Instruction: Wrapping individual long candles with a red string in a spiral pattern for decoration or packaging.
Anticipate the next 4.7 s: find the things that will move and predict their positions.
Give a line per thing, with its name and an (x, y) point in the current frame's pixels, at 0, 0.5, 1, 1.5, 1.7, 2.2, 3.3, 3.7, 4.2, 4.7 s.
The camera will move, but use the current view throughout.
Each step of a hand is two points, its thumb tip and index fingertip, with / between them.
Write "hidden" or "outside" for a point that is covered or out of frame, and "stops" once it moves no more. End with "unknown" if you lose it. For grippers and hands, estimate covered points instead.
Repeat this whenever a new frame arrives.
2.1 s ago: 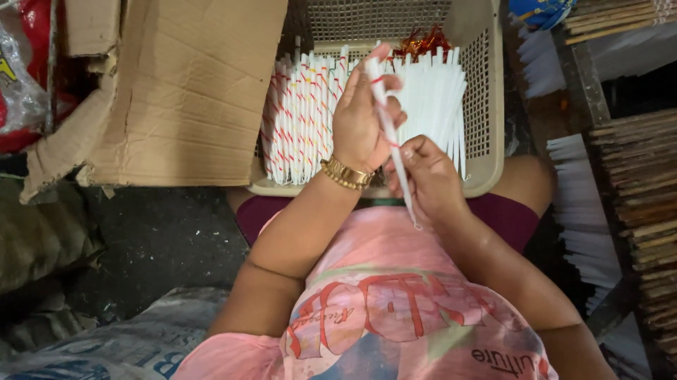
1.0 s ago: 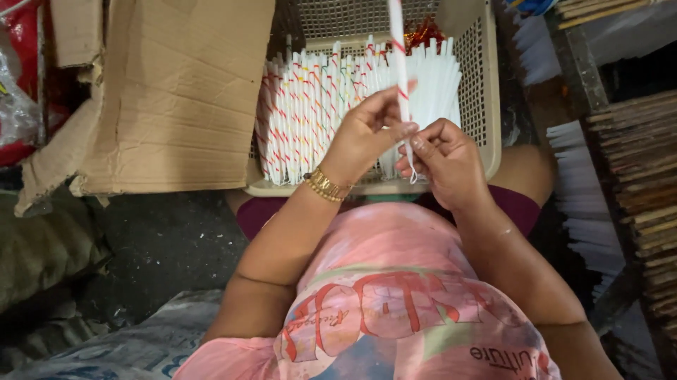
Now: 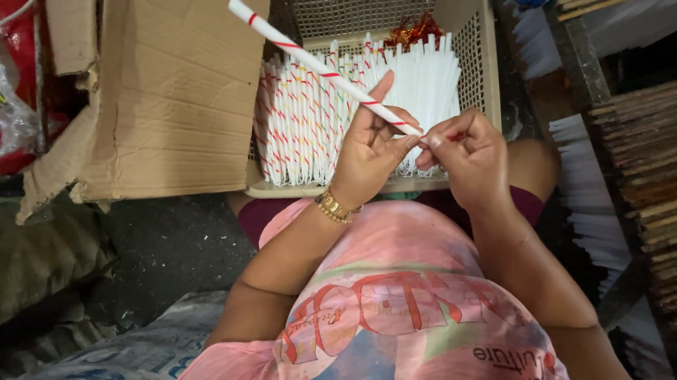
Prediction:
long white candle: (331, 76) (327, 80) (326, 84) (340, 77) (341, 74) (339, 62) hidden hidden hidden hidden
red foil string: (331, 75) (327, 80) (323, 83) (336, 74) (344, 77) (339, 62) hidden hidden hidden hidden
red foil string: hidden hidden hidden hidden hidden hidden hidden hidden (412, 14) (432, 101)
left hand: (417, 139)/(387, 77) (416, 145)/(379, 73) (411, 147)/(380, 82) (417, 152)/(401, 89) (421, 151)/(412, 104) (385, 133)/(383, 90) (351, 101)/(348, 102) (410, 36)/(397, 37) (412, 24)/(415, 12) (425, 108)/(428, 97)
right hand: (431, 136)/(444, 139) (423, 150)/(433, 162) (421, 149)/(438, 156) (431, 146)/(443, 154) (432, 142)/(438, 156) (528, 119)/(531, 109) (525, 129)/(526, 132) (527, 138)/(526, 134) (537, 127)/(538, 115) (428, 110)/(439, 91)

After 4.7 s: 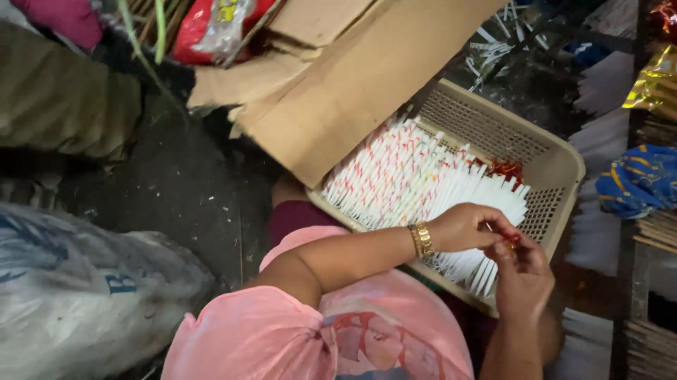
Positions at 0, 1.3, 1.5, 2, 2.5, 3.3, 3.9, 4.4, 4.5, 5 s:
red foil string: (510, 242) (472, 201) (469, 214) (472, 228) (482, 226) (470, 216) (491, 245) (504, 260) (509, 261) (487, 237)
yellow foil string: hidden (503, 275) (473, 234) (473, 205) stops
left hand: (504, 244)/(511, 238) (474, 208)/(477, 206) (476, 222)/(476, 213) (473, 234)/(468, 232) (463, 203)/(466, 201) (476, 229)/(476, 224) (491, 253)/(497, 232) (436, 179)/(444, 173) (430, 169)/(435, 163) (485, 241)/(490, 231)
right hand: (501, 246)/(516, 238) (510, 267)/(516, 262) (465, 243)/(476, 224) (472, 234)/(481, 227) (524, 262)/(527, 260) (520, 282)/(523, 288) (489, 266)/(499, 265) outside unknown

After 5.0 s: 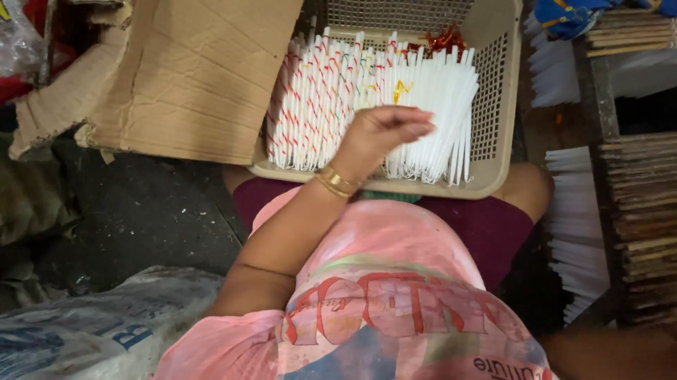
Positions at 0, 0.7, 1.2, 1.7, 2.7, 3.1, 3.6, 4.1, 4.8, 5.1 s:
red foil string: (434, 118) (428, 117) (429, 141) (422, 144) (463, 170) (438, 187) (441, 173) (423, 178) hidden hidden
left hand: (425, 130)/(426, 117) (422, 121)/(427, 99) (394, 100)/(395, 78) (390, 98)/(387, 77) (316, 211)/(315, 184) (319, 173)/(316, 170) (409, 167)/(414, 163) (417, 179)/(417, 178) (437, 135)/(448, 125) (426, 136)/(423, 125)
right hand: (637, 165)/(608, 158) (459, 122)/(413, 122) (456, 171)/(441, 177) (447, 182)/(438, 191) (490, 186)/(489, 189) (441, 193)/(439, 190) (476, 187)/(471, 187) (419, 175)/(407, 168) outside outside

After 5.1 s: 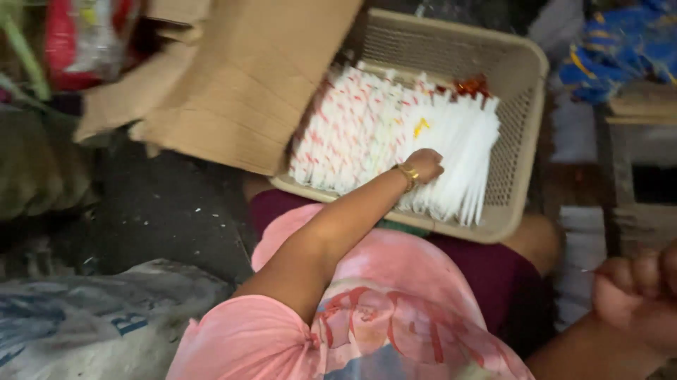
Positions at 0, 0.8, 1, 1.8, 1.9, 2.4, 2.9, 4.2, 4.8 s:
long white candle: hidden (455, 159) (471, 168) (469, 178) (466, 180) (466, 180) (440, 198) (437, 129) (438, 117)
red foil string: hidden (535, 188) (497, 184) (512, 193) (511, 195) (491, 168) (492, 167) (434, 147) (436, 132)
left hand: (440, 169)/(439, 158) (451, 155)/(467, 147) (473, 177)/(485, 145) (475, 178)/(485, 162) (472, 177)/(482, 165) (482, 178)/(500, 150) (471, 166)/(493, 150) (433, 120)/(441, 99) (434, 135)/(441, 106)
right hand: outside (548, 198)/(554, 196) (496, 186)/(500, 180) (480, 177)/(489, 177) (477, 178)/(487, 179) (498, 174)/(502, 178) (506, 173)/(501, 174) (439, 165)/(438, 173) (441, 170)/(438, 174)

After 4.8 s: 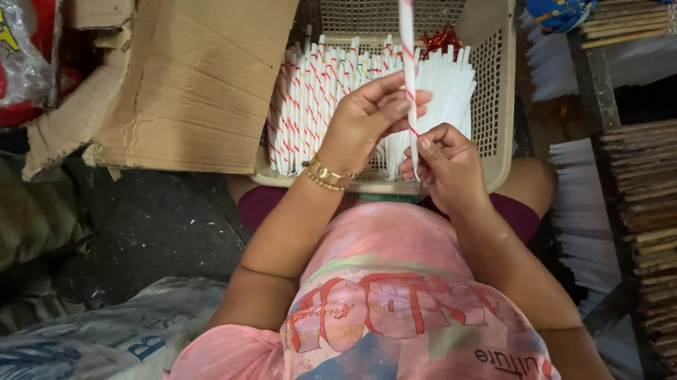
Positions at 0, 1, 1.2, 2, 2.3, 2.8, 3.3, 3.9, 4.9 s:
long white candle: (410, 84) (374, 76) (360, 73) (356, 69) (349, 68) (339, 80) (344, 80) hidden hidden
red foil string: (411, 100) (370, 70) (354, 66) (355, 69) (346, 67) (339, 80) (358, 91) (482, 189) (516, 135)
left hand: (409, 105)/(410, 72) (432, 147)/(419, 90) (428, 142)/(409, 82) (430, 147)/(417, 91) (428, 146)/(410, 86) (429, 148)/(413, 89) (432, 142)/(433, 110) (310, 133)/(309, 123) (417, 180)/(435, 162)
right hand: (424, 139)/(422, 144) (442, 139)/(453, 145) (446, 138)/(457, 144) (437, 139)/(449, 146) (441, 144)/(454, 153) (440, 147)/(447, 159) (445, 138)/(449, 152) (670, 175)/(666, 182) (526, 133)/(524, 140)

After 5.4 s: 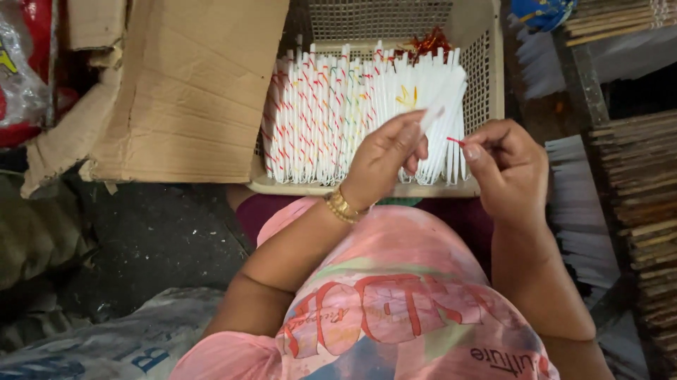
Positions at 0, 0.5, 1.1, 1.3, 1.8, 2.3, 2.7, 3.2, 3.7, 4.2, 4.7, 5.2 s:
long white candle: (413, 145) (435, 147) (429, 166) (425, 171) (434, 156) (414, 157) (411, 159) (384, 136) (395, 100) (391, 80) (376, 67) (337, 68)
red foil string: (457, 141) (469, 136) (475, 147) (451, 148) (452, 143) (451, 121) (447, 120) (386, 119) (396, 109) (391, 86) (379, 74) (333, 63)
left hand: (410, 128)/(428, 112) (445, 147)/(446, 121) (444, 149)/(450, 126) (437, 146)/(446, 133) (449, 161)/(454, 125) (430, 130)/(442, 96) (429, 126)/(444, 100) (368, 63)/(398, 39) (391, 102)/(384, 71) (408, 129)/(402, 94) (402, 136)/(405, 100) (413, 149)/(395, 91)
right hand: (467, 143)/(471, 136) (460, 130)/(467, 130) (452, 139)/(462, 138) (446, 145)/(457, 143) (454, 142)/(468, 140) (467, 126)/(466, 124) (464, 119)/(461, 116) (407, 139)/(407, 145) (408, 138)/(408, 140) (408, 139)/(410, 145) (416, 143)/(417, 144) (424, 142)/(432, 147)

